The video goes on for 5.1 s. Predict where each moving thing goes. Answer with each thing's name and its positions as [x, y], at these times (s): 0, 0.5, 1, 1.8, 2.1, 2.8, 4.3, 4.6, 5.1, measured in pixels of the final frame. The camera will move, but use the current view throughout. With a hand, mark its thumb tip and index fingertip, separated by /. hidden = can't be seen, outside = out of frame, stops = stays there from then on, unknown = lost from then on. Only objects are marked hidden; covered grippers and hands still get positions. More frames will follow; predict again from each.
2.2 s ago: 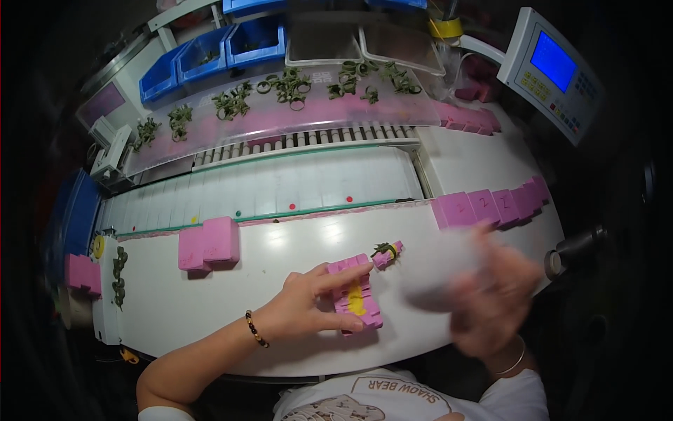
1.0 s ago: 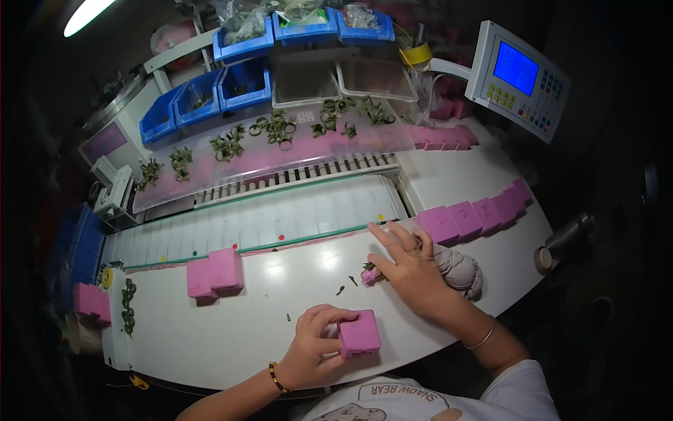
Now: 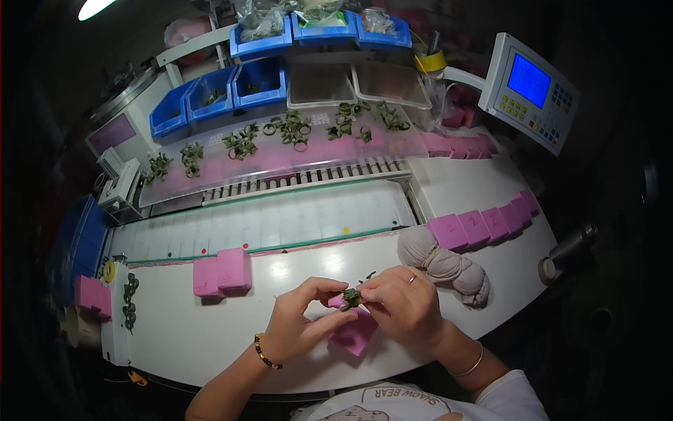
green wax ring: [351, 298] [339, 291] [335, 271] [326, 290] [322, 290] [319, 287] [332, 285] [334, 292] [333, 281]
pink and yellow mold core half: [336, 301] [325, 297] [317, 301] [309, 309] [309, 301] [312, 298] [312, 299] [314, 303] [309, 298]
pink and yellow mold core half: [371, 283] [354, 292] [351, 273] [341, 283] [337, 287] [338, 285] [381, 277] [377, 285] [381, 288]
left hand: [349, 319]/[338, 283] [335, 307]/[321, 293] [319, 280]/[325, 270] [341, 300]/[335, 283] [336, 295]/[329, 280] [332, 289]/[327, 277] [334, 294]/[325, 271] [335, 304]/[330, 278] [333, 291]/[337, 273]
right hand: [368, 298]/[372, 293] [351, 292]/[349, 282] [345, 277]/[349, 266] [339, 282]/[345, 287] [341, 277]/[348, 285] [347, 275]/[355, 282] [380, 247]/[371, 262] [348, 286]/[341, 282] [351, 290]/[349, 279]

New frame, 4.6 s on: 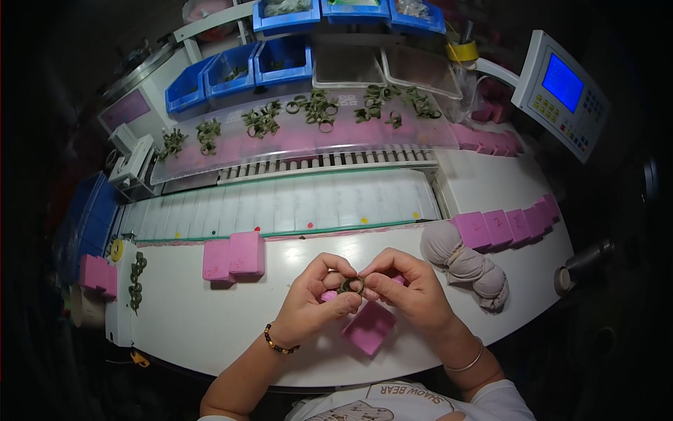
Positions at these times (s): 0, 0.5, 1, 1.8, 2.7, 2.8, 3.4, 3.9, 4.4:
pink rubber mold: [369, 327] [369, 327] [369, 327] [369, 327] [369, 327] [369, 327] [359, 325] [368, 293] [342, 327]
green wax ring: [352, 285] [351, 274] [350, 273] [357, 277] [332, 231] [309, 187] [296, 231] [281, 245] [284, 238]
pink and yellow mold core half: [329, 296] [325, 289] [322, 286] [323, 279] [301, 247] [279, 208] [267, 250] [255, 263] [254, 254]
pink and yellow mold core half: [397, 281] [400, 285] [403, 288] hidden [390, 279] [387, 271] [396, 288] [402, 302] [378, 322]
left hand: [352, 299]/[348, 270] [351, 284]/[356, 265] [355, 291]/[346, 261] [358, 290]/[351, 258] [332, 252]/[325, 227] [312, 207]/[304, 182] [297, 245]/[291, 220] [284, 260]/[277, 234] [284, 252]/[276, 228]
right hand: [368, 280]/[360, 275] [370, 285]/[369, 273] [387, 256]/[384, 277] [370, 274]/[364, 281] [376, 263]/[367, 261] [386, 254]/[376, 248] [367, 349]/[359, 308] [389, 270]/[364, 282] [354, 306]/[343, 320]

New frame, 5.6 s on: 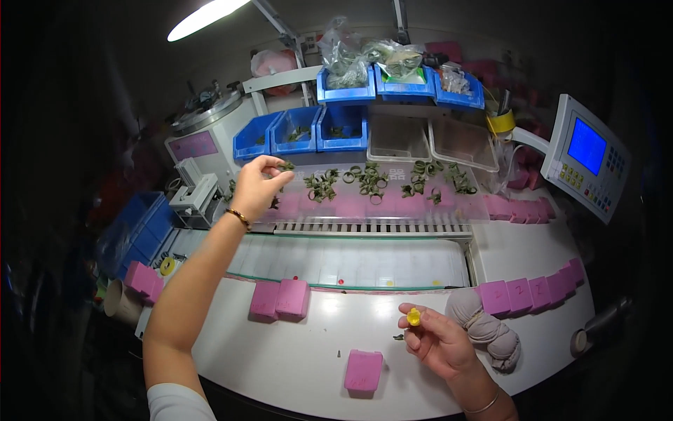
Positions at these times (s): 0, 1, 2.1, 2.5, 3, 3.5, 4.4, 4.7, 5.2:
green wax ring: [287, 166] [369, 154] hidden hidden hidden hidden hidden hidden hidden
pink and yellow mold core half: hidden hidden hidden [372, 281] [380, 356] [383, 367] [384, 373] [385, 379] [387, 366]
pink and yellow mold core half: [414, 317] [399, 327] [393, 328] [413, 314] [404, 356] [396, 367] [394, 375] [397, 383] [404, 365]
left hand: [294, 179]/[285, 168] [369, 162]/[359, 153] [351, 139]/[349, 130] [364, 275]/[373, 270] [373, 363]/[380, 342] [374, 375]/[375, 361] [377, 380]/[379, 364] [378, 381]/[381, 370] [385, 377]/[389, 358]
right hand: [424, 314]/[404, 306] [405, 329]/[390, 316] [398, 332]/[385, 318] [415, 323]/[408, 304] [401, 366]/[404, 345] [392, 376]/[403, 356] [395, 384]/[394, 383] [390, 390]/[402, 384] [397, 375]/[406, 359]

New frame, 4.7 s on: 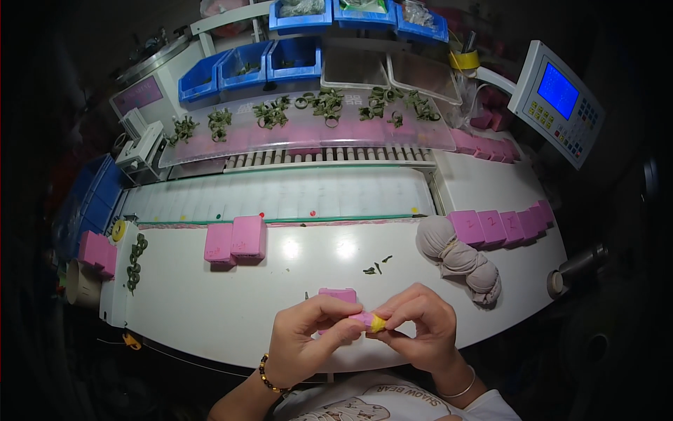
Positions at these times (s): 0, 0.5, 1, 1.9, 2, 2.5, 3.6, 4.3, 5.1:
pink rubber mold: [338, 305] [338, 305] [338, 305] [338, 305] [338, 305] [338, 305] [338, 305] [351, 306] [360, 318]
pink and yellow mold core half: [364, 320] [364, 304] [369, 311] [448, 241] [453, 248] [430, 238] [440, 242] [387, 316] [359, 340]
pink and yellow mold core half: [379, 323] [382, 302] [378, 298] [452, 222] [453, 236] [437, 221] [444, 226] [391, 292] [370, 321]
left hand: [358, 323]/[358, 309] [364, 318]/[364, 295] [359, 318]/[368, 295] [328, 305]/[323, 279] [325, 303]/[319, 278] [323, 302]/[317, 279] [307, 309]/[298, 281] [345, 329]/[346, 303] [352, 350]/[368, 314]
right hand: [371, 332]/[385, 324] [376, 314]/[385, 294] [362, 322]/[366, 285] [440, 251]/[441, 221] [446, 257]/[450, 224] [428, 246]/[426, 219] [440, 252]/[443, 224] [375, 335]/[396, 275] [341, 347]/[377, 310]

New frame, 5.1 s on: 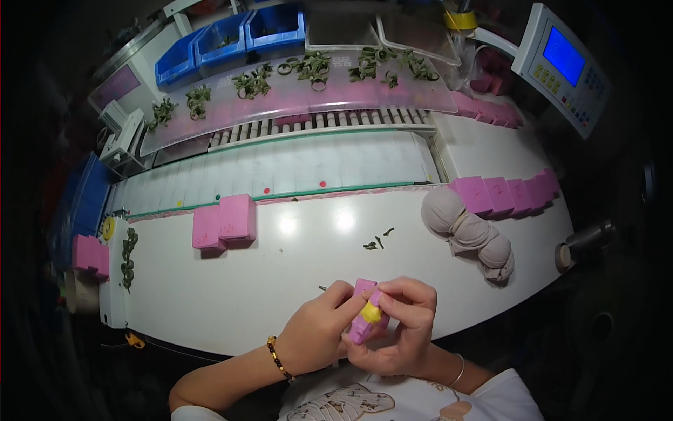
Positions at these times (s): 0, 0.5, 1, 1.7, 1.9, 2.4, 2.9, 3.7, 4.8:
pink rubber mold: [363, 300] [369, 304] [376, 304] [377, 308] [380, 308] [384, 308] [391, 305] [398, 278] [202, 161]
pink and yellow mold core half: [362, 326] [371, 316] [370, 310] [376, 314] [378, 315] hidden hidden hidden hidden
pink and yellow mold core half: [373, 305] [379, 303] [379, 299] [386, 301] [389, 303] [389, 304] hidden hidden hidden
left hand: [356, 333]/[371, 294] [350, 303]/[355, 296] [352, 301]/[356, 295] [365, 307]/[367, 299] [368, 309]/[369, 301] [382, 316]/[376, 300] [372, 324]/[372, 284] [351, 279]/[345, 249] [214, 165]/[202, 165]
right hand: [344, 333]/[381, 294] [367, 323]/[383, 293] [372, 324]/[384, 287] [377, 328]/[393, 289] [377, 328]/[393, 289] [378, 326]/[395, 290] [401, 323]/[393, 276] [396, 282]/[404, 262] [392, 294]/[393, 279]

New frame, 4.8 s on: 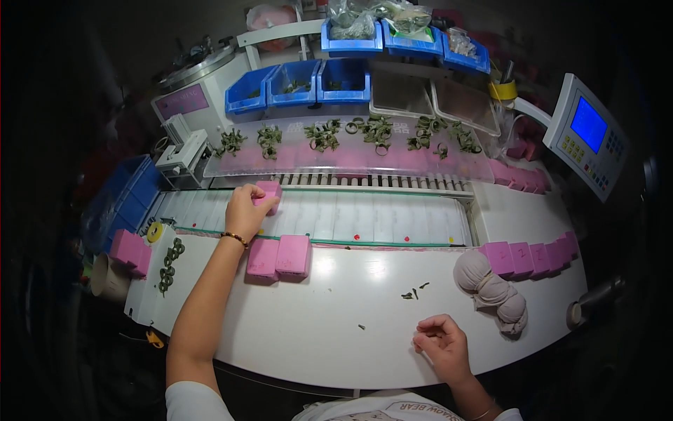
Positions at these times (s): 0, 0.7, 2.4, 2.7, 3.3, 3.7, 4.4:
pink rubber mold: [267, 196] [201, 199] [201, 199] [201, 199] [201, 199] [201, 199] hidden
pink rubber mold: [293, 255] [343, 262] [393, 326] [397, 323] [400, 330] stops
left hand: [273, 201]/[261, 197] [344, 288]/[335, 242] [374, 329]/[389, 314] [373, 323]/[397, 308] [393, 367]/[409, 304] [394, 370]/[409, 307] [400, 367]/[413, 308]
right hand: [418, 339]/[421, 326] [387, 371]/[384, 349] [409, 343]/[405, 340] [409, 349]/[410, 350] [402, 369]/[406, 371] [408, 364]/[428, 330] [395, 345]/[416, 301]

